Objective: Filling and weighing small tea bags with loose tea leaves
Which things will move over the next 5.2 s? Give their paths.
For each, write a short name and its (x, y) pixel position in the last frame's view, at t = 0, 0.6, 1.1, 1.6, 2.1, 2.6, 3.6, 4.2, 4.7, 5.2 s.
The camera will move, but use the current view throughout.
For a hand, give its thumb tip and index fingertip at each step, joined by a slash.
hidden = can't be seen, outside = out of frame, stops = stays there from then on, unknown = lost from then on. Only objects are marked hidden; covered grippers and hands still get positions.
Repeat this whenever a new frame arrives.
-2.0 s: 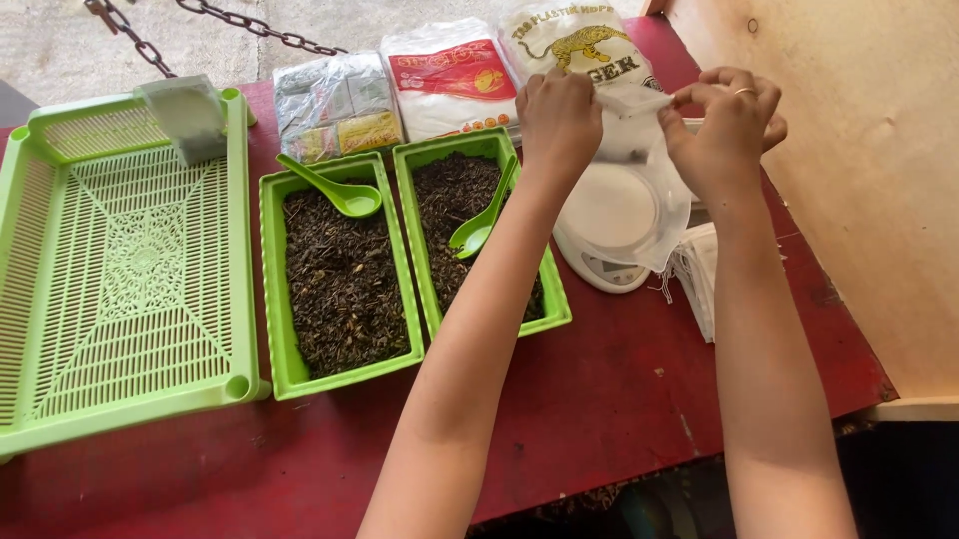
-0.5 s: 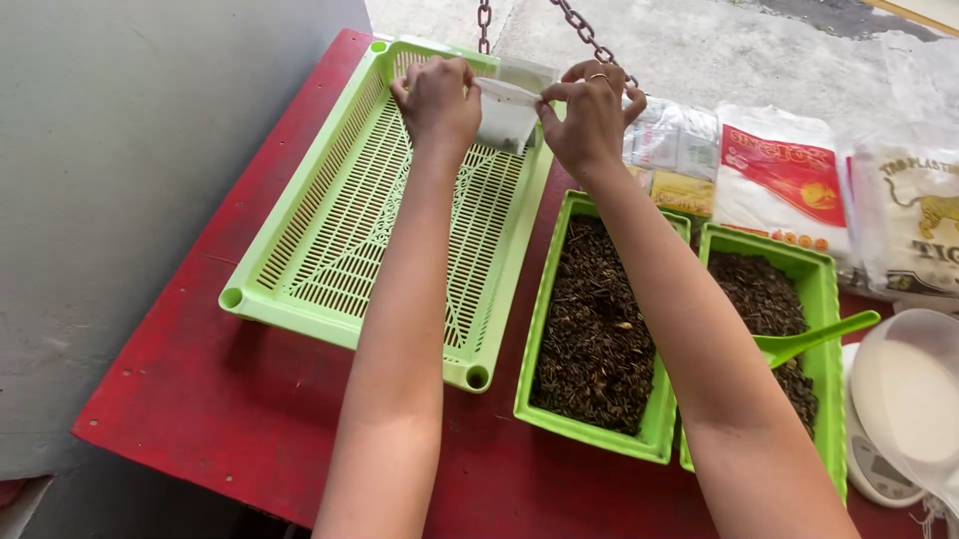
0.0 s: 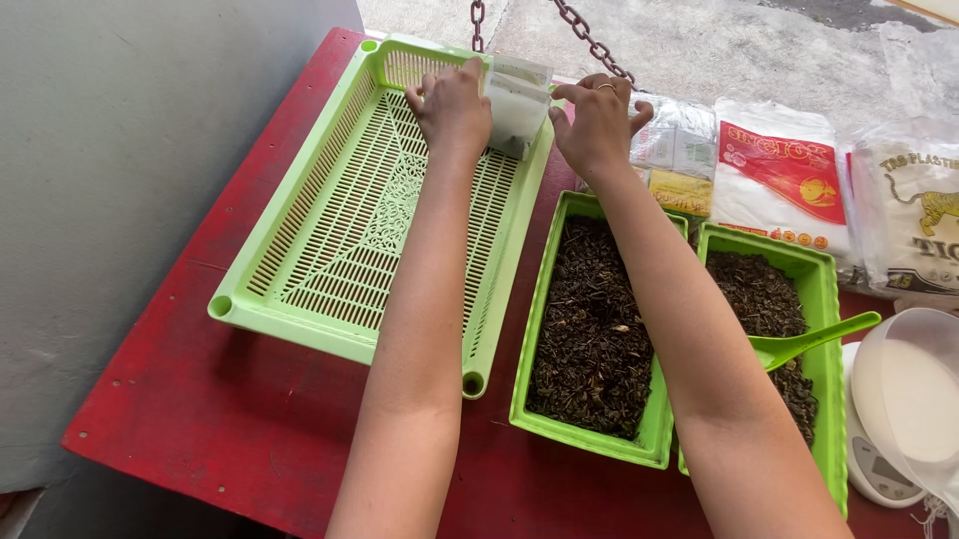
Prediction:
white drawstring tea bag: hidden outside outside outside outside outside (847, 224) (748, 262) (729, 299) (740, 320)
left hand: (485, 105)/(480, 79) (605, 154)/(599, 157) (927, 280)/(908, 280) outside outside outside (839, 201)/(821, 202) (756, 232)/(735, 214) (733, 276)/(737, 271) (773, 289)/(771, 284)
right hand: (552, 112)/(553, 96) (624, 178)/(624, 174) outside outside outside outside (940, 238)/(915, 235) (814, 248)/(815, 228) (787, 286)/(794, 273) (789, 302)/(819, 297)

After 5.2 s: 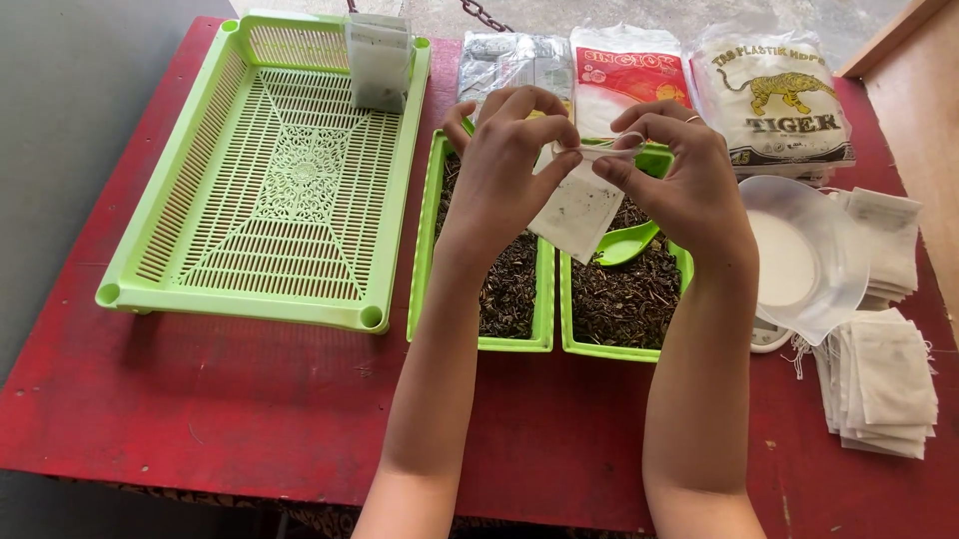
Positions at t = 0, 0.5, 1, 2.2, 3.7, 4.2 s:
white drawstring tea bag: (580, 202) (590, 190) (586, 180) (603, 166) (608, 151) (615, 131)
left hand: (581, 159)/(575, 154) (604, 151)/(566, 114) (582, 142)/(576, 140) (611, 157)/(585, 132) (571, 136)/(569, 134) (603, 130)/(589, 133)
right hand: (592, 165)/(614, 156) (606, 143)/(622, 142) (605, 146)/(611, 139) (622, 146)/(639, 136) (637, 136)/(648, 134) (628, 141)/(621, 129)

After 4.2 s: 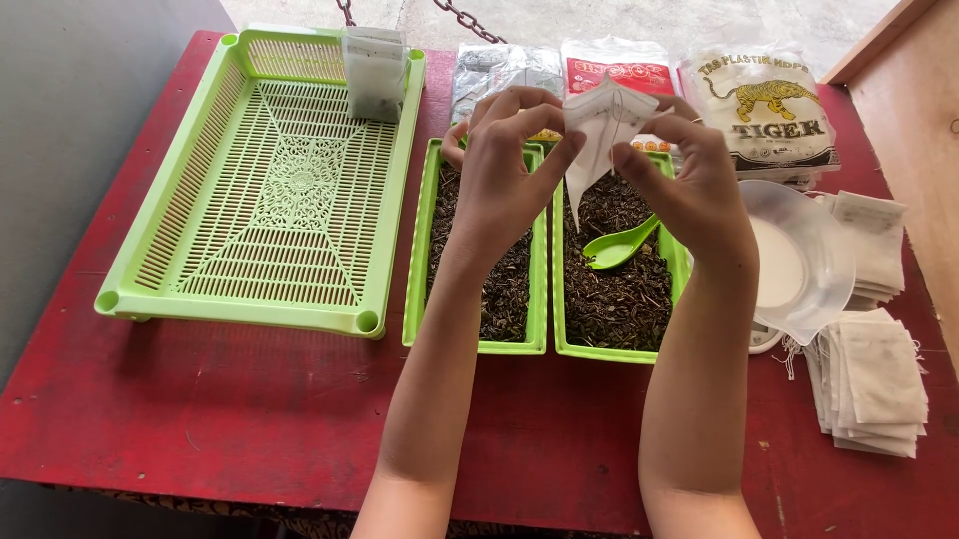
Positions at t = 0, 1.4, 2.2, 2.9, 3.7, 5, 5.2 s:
white drawstring tea bag: (599, 138) (584, 157) (566, 153) (564, 152) (567, 153) (559, 184) (557, 194)
green plastic spoon: (623, 244) (623, 244) (632, 238) (617, 225) (626, 231) (669, 183) (674, 177)
left hand: (588, 137)/(575, 140) (610, 210)/(603, 108) (554, 177)/(547, 154) (545, 177)/(543, 147) (551, 177)/(550, 143) (523, 209)/(537, 183) (514, 211)/(527, 202)
right hand: (612, 147)/(606, 136) (622, 150)/(628, 131) (685, 186)/(694, 191) (631, 194)/(639, 194) (636, 219)/(639, 205) (735, 137)/(751, 136) (756, 124)/(756, 128)

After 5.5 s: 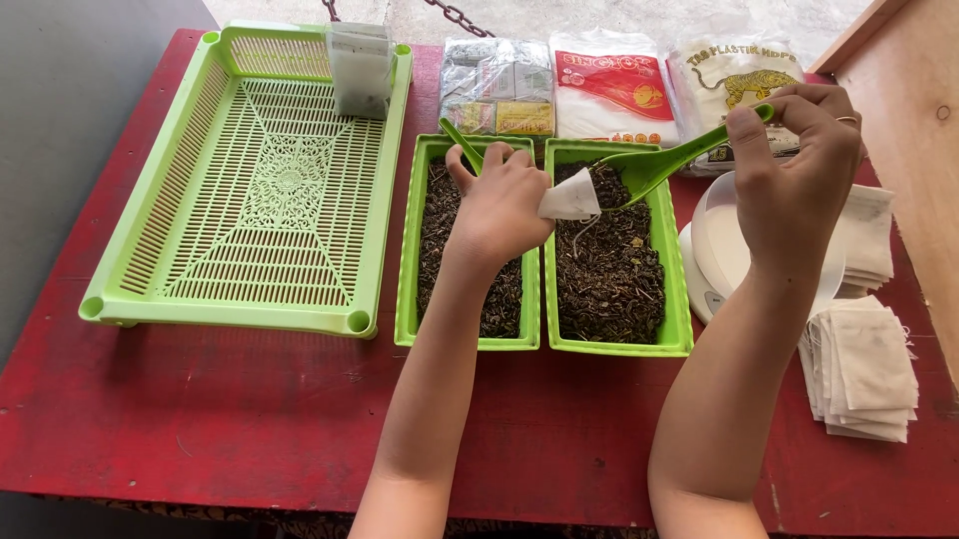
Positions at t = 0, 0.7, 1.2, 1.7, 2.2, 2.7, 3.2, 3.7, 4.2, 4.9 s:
white drawstring tea bag: (568, 198) (580, 157) (555, 135) (553, 126) (580, 123) (597, 127) (604, 117) (622, 101) (615, 96) (605, 97)
green plastic spoon: (664, 162) (655, 121) (645, 95) (627, 215) (616, 236) stops
left hand: (534, 217)/(538, 213) (575, 187)/(571, 196) (562, 163)/(556, 159) (551, 162)/(536, 135) (573, 157)/(556, 128) (604, 196)/(564, 145) (589, 172)/(581, 139) (574, 163)/(575, 152) (594, 162)/(582, 150) (588, 174)/(579, 162)
right hand: (738, 107)/(742, 113) (722, 100)/(714, 101) (751, 110)/(740, 98) (660, 161)/(681, 161) (596, 173)/(610, 134) (630, 116)/(639, 125) (667, 117)/(656, 104) (628, 142)/(618, 115) (601, 162)/(603, 128) (601, 181)/(599, 159)

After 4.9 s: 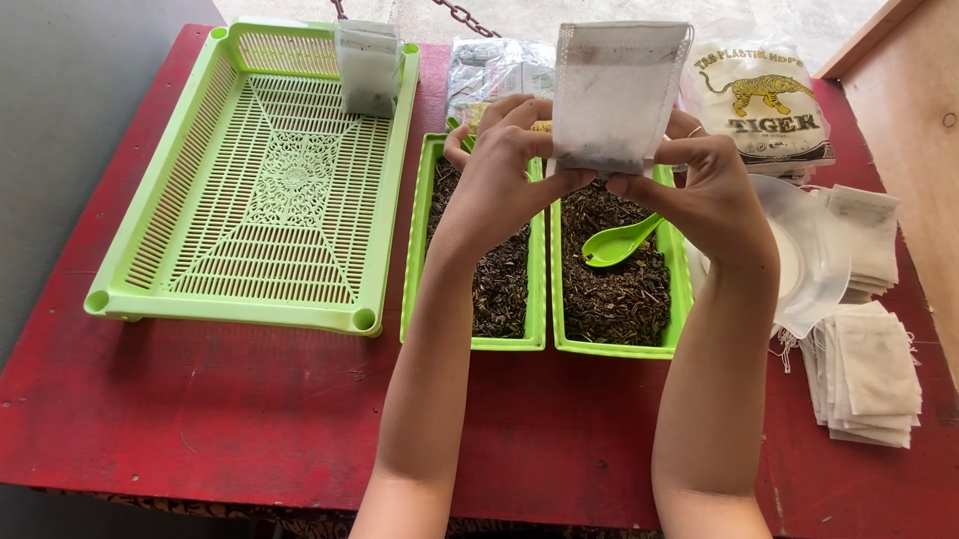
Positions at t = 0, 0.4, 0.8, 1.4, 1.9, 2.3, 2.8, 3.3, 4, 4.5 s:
white drawstring tea bag: (616, 99) (622, 135) (602, 174) (601, 198) (619, 186) (609, 186) (584, 176) (593, 192) (595, 203) (588, 199)
left hand: (597, 176)/(588, 163) (606, 167)/(591, 122) (605, 169)/(574, 170) (617, 190)/(609, 157) (612, 164)/(582, 132) (601, 157)/(592, 152) (578, 146)/(572, 146) (596, 154)/(585, 153) (609, 177)/(591, 168) (598, 160)/(591, 163)
right hand: (611, 183)/(608, 161) (635, 150)/(639, 143) (628, 162)/(641, 155) (616, 185)/(646, 179) (627, 159)/(657, 160) (646, 157)/(651, 141) (623, 176)/(619, 140) (620, 162)/(643, 155) (613, 165)/(639, 168) (616, 160)/(630, 165)

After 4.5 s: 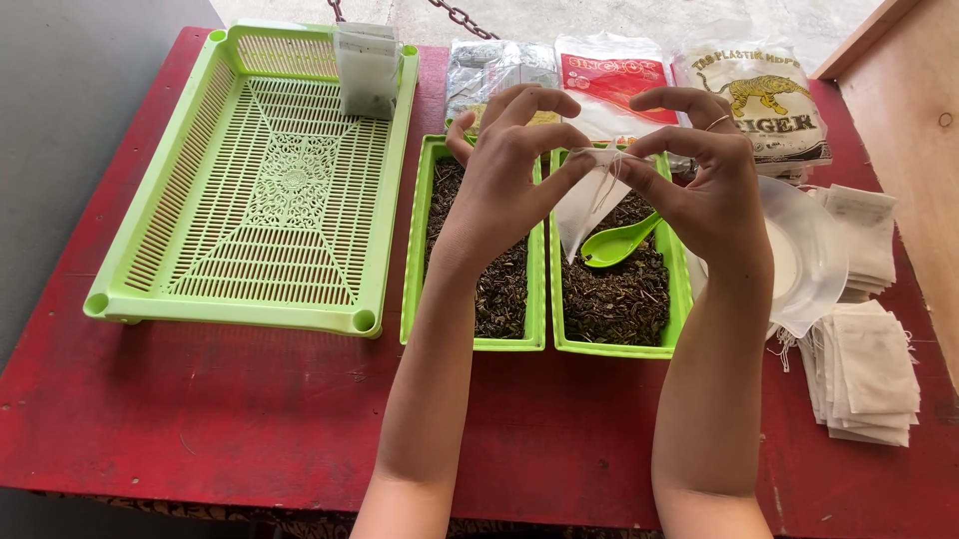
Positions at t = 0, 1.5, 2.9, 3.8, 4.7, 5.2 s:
white drawstring tea bag: (587, 199) (589, 161) (588, 158) (585, 166) (578, 201) (586, 158)
green plastic spoon: (623, 238) (632, 233) (632, 182) (646, 204) (673, 163) (652, 124)
left hand: (597, 160)/(589, 163) (561, 202)/(559, 171) (563, 193)/(555, 165) (556, 196)/(551, 177) (532, 226)/(526, 228) (573, 201)/(553, 207)
right hand: (614, 161)/(628, 165) (684, 175)/(693, 176) (646, 160)/(658, 148) (668, 171)/(679, 175) (739, 117)/(729, 134) (697, 138)/(687, 121)

